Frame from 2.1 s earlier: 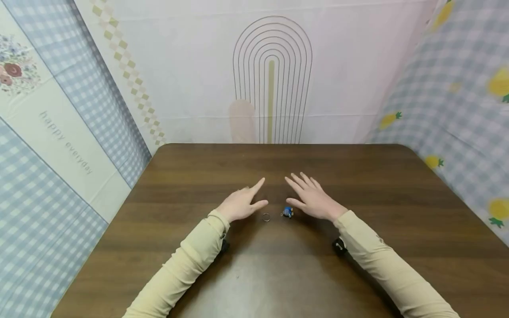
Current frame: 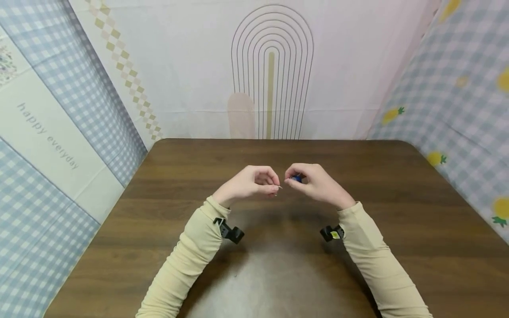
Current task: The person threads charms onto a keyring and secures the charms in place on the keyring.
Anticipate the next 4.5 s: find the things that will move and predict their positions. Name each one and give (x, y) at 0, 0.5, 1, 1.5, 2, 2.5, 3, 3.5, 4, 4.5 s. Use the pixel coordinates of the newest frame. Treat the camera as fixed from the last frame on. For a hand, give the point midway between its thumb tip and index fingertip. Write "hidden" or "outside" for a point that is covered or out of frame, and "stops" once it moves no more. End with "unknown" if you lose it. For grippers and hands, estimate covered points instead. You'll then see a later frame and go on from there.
metal keyring: (278, 186) (274, 173) (275, 170) (276, 171) (276, 171) (275, 172) (275, 170) (272, 174) (275, 168) (275, 173)
small blue charm with chain: (298, 178) (295, 172) (295, 169) (293, 170) (291, 171) (293, 173) (296, 171) (294, 173) stops
left hand: (280, 188) (274, 172) (273, 170) stops
right hand: (287, 182) (284, 174) (284, 171) (283, 171) (280, 174) (280, 174) (281, 171) (280, 174) stops

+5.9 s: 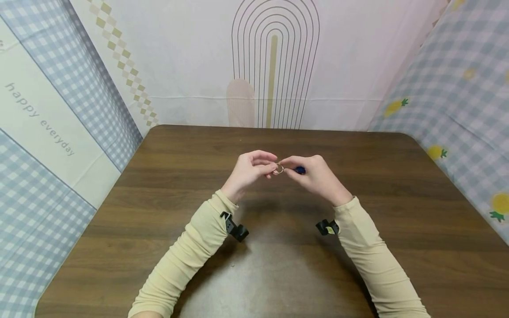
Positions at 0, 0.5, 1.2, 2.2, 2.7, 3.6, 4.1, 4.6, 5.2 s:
small blue charm with chain: (300, 170) (303, 169) (303, 170) (305, 168) (305, 167) (305, 167) (306, 164) stops

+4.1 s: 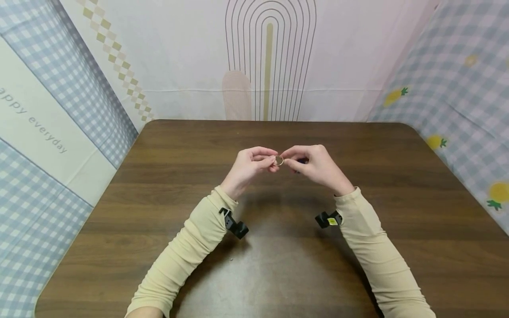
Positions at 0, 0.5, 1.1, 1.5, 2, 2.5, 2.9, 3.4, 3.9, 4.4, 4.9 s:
metal keyring: (278, 161) (280, 162) (281, 160) (280, 166) (281, 172) (279, 172) (277, 175) (274, 173) (268, 174) (269, 179) (267, 192)
small blue charm with chain: (302, 161) (303, 161) (304, 158) (302, 162) (303, 165) (299, 162) (293, 161) (291, 159) (288, 163) (287, 175) (285, 189)
left hand: (278, 157) (281, 159) (281, 156) (282, 161) (284, 166) (282, 166) (282, 170) (277, 172) (271, 174) (267, 180) (263, 192)
right hand: (284, 161) (286, 161) (287, 159) (287, 166) (288, 171) (286, 168) (289, 166) (289, 162) (286, 166) (287, 174) (287, 185)

